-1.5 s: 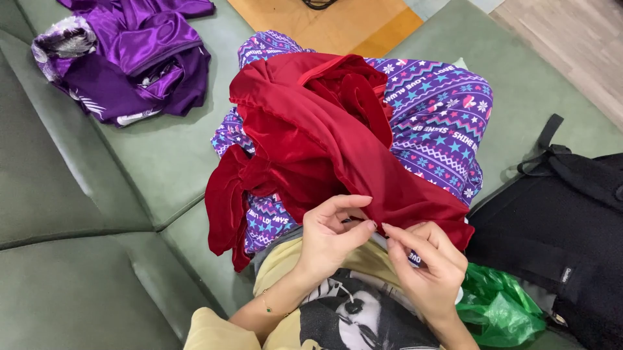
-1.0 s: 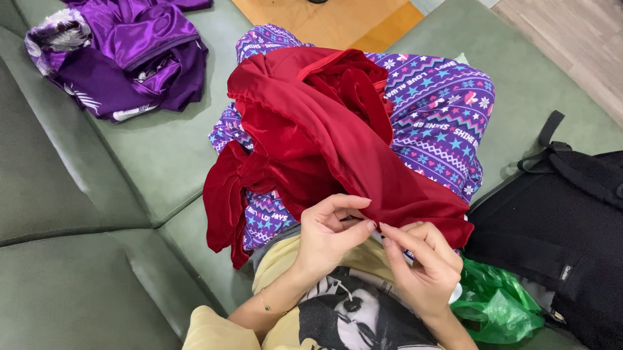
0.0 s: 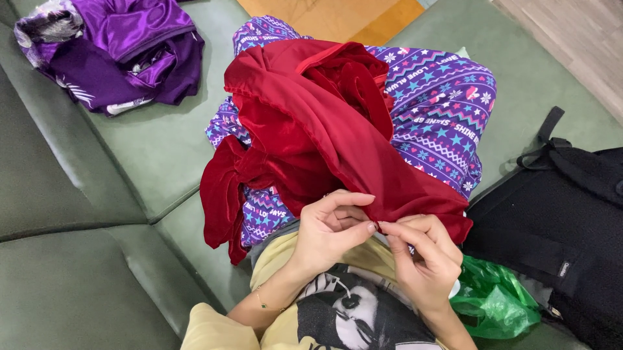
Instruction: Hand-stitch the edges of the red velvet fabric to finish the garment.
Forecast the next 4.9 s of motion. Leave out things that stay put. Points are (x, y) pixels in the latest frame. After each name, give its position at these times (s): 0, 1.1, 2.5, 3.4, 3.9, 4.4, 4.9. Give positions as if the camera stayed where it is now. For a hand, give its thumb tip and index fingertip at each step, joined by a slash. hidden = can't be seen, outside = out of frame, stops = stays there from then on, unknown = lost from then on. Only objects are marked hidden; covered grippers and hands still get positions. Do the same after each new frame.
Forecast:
sewing needle with thread: (377, 226) (368, 223) (372, 226) (363, 224) stops
left hand: (375, 228)/(371, 199) (362, 215)/(359, 202) (365, 227)/(359, 199) (356, 218)/(348, 200) stops
right hand: (388, 226)/(384, 223) (380, 229)/(378, 222) (387, 226)/(378, 224) (383, 227)/(373, 220) (376, 231)/(370, 222) stops

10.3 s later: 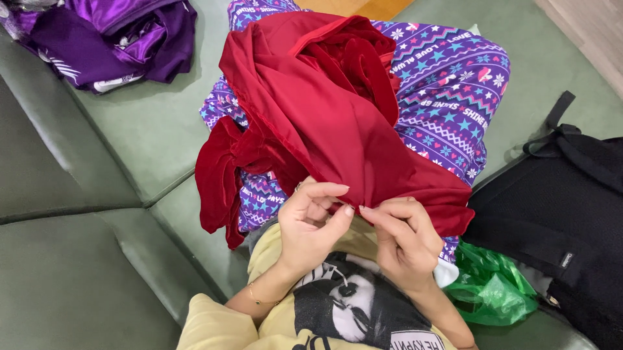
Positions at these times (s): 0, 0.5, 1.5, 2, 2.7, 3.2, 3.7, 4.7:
left hand: (352, 206)/(345, 190) (352, 210)/(347, 188) (341, 206)/(336, 193) (345, 207)/(339, 188) (350, 210)/(343, 187) (350, 209)/(344, 189) (349, 209)/(342, 191) (359, 212)/(355, 181)
right hand: (374, 213)/(366, 208) (380, 204)/(362, 214) (377, 203)/(361, 206) (372, 202)/(358, 207) (381, 202)/(365, 211) (385, 207)/(366, 214) (371, 208)/(360, 213) (371, 190)/(362, 202)

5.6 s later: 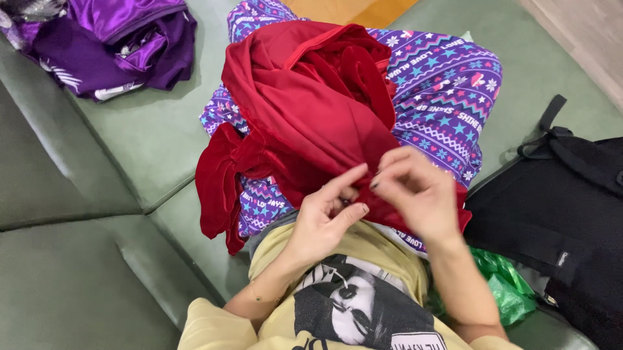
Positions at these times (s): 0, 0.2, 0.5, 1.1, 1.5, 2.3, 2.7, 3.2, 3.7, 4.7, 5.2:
sewing needle with thread: (371, 182) hidden hidden hidden hidden (382, 219) (347, 196) (347, 198) (347, 202) (348, 206) (350, 206)
left hand: (364, 207)/(360, 168) (361, 210)/(358, 171) (360, 212)/(358, 216) (360, 214)/(363, 213) (374, 209)/(378, 205) (330, 187)/(290, 180) (335, 194)/(326, 176) (340, 199)/(332, 182) (343, 203)/(333, 182) (346, 207)/(338, 187) (346, 207)/(337, 178)
right hand: (370, 181)/(375, 179) (462, 117)/(462, 126) (571, 40)/(548, 70) unknown

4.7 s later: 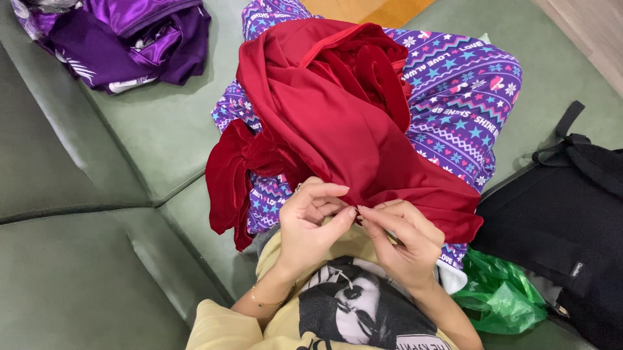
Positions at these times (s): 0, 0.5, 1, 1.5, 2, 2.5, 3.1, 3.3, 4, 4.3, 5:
left hand: (354, 210)/(346, 190) (355, 210)/(346, 180) (346, 203)/(338, 183) (345, 201)/(336, 190) (349, 207)/(338, 187) (349, 209)/(339, 187) (350, 213)/(338, 187) (350, 214)/(339, 188) (341, 205)/(336, 196) (345, 207)/(340, 188) (345, 209)/(339, 184)
right hand: (362, 215)/(364, 209) (366, 208)/(363, 212) (373, 214)/(365, 211) (370, 216)/(362, 208) (370, 216)/(362, 210) (369, 217)/(362, 211) (367, 216)/(362, 217) (369, 215)/(362, 216) (372, 212)/(360, 210) (371, 214)/(361, 211) (374, 219)/(360, 210)

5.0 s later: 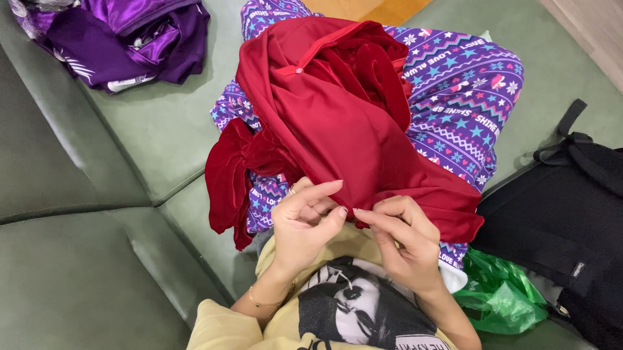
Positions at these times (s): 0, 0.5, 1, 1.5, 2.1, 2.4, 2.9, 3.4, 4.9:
sewing needle with thread: (350, 210) (350, 211) (351, 213) (349, 213) (351, 212) (353, 209) (344, 201) (342, 202) (362, 188)
left hand: (345, 208)/(339, 183) (345, 208)/(340, 183) (348, 211)/(342, 183) (347, 212)/(342, 182) (348, 212)/(341, 181) (345, 209)/(339, 174) (337, 199)/(334, 183) (336, 201)/(329, 180) (360, 211)/(360, 186)
right hand: (374, 218)/(359, 209) (369, 220)/(359, 210) (369, 219)/(360, 214) (364, 220)/(356, 214) (364, 209)/(357, 216) (361, 205)/(357, 212) (362, 203)/(350, 204) (358, 203)/(348, 206) (364, 190)/(362, 201)

